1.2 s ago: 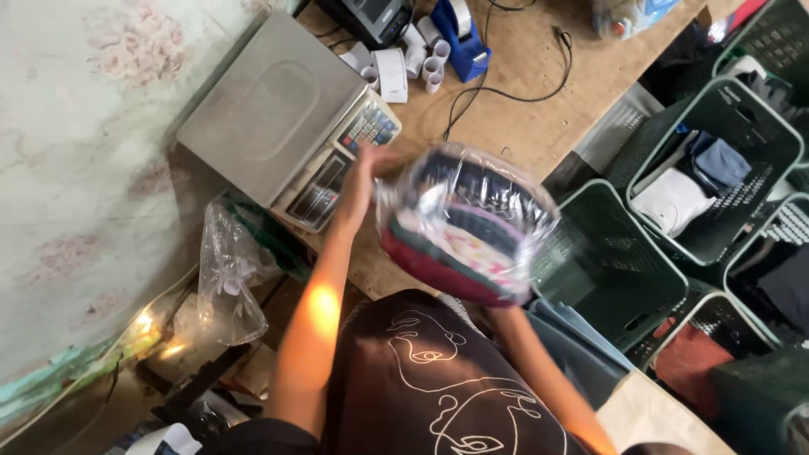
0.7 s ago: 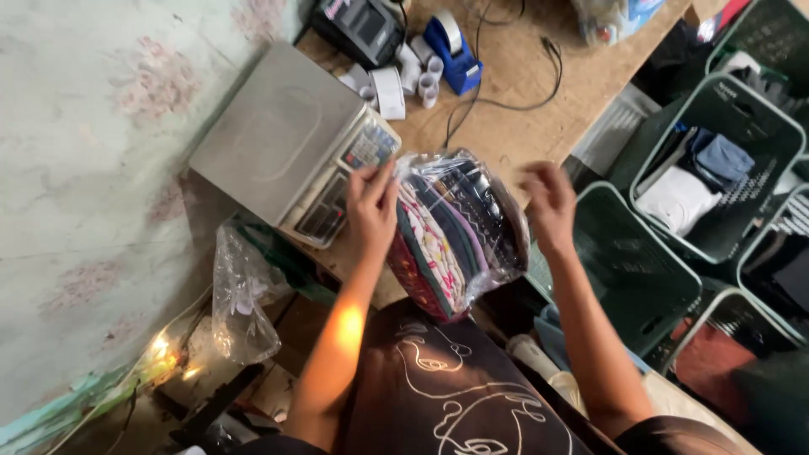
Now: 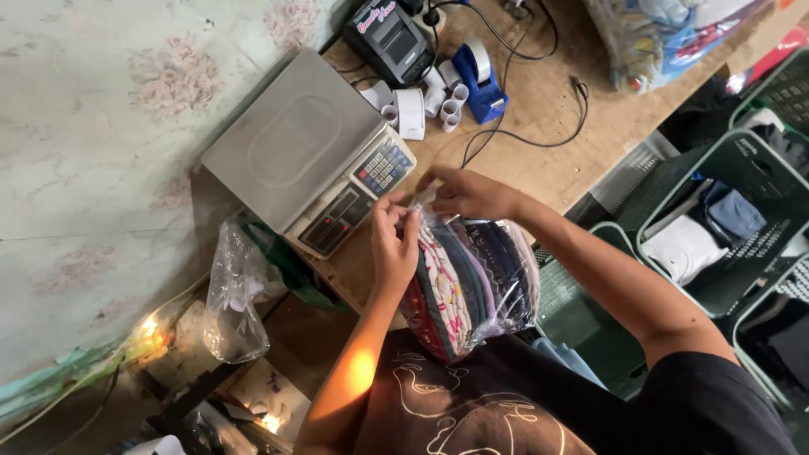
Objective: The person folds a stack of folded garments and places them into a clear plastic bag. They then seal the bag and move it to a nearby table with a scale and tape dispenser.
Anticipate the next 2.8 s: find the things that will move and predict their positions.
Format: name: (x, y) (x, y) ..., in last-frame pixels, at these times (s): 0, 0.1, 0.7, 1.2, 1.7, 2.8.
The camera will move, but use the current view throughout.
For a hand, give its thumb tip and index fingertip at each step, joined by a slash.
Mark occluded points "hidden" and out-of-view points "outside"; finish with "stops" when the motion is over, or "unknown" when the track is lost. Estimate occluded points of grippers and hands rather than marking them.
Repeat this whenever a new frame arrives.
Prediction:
clear plastic bag of folded garments: (468, 281) (465, 274) (478, 252) (490, 232) (490, 233) (481, 251)
strip of clear tape: hidden hidden hidden hidden (503, 118) (447, 196)
left hand: (417, 214)/(405, 196) (413, 206)/(400, 193) (435, 207)/(427, 211) (447, 183)/(445, 187) (448, 176)/(444, 180) (437, 188)/(433, 190)
right hand: (429, 207)/(426, 200) (430, 209)/(424, 198) (460, 177)/(454, 189) (491, 95)/(489, 99) (497, 118)/(504, 125) (450, 211)/(446, 197)

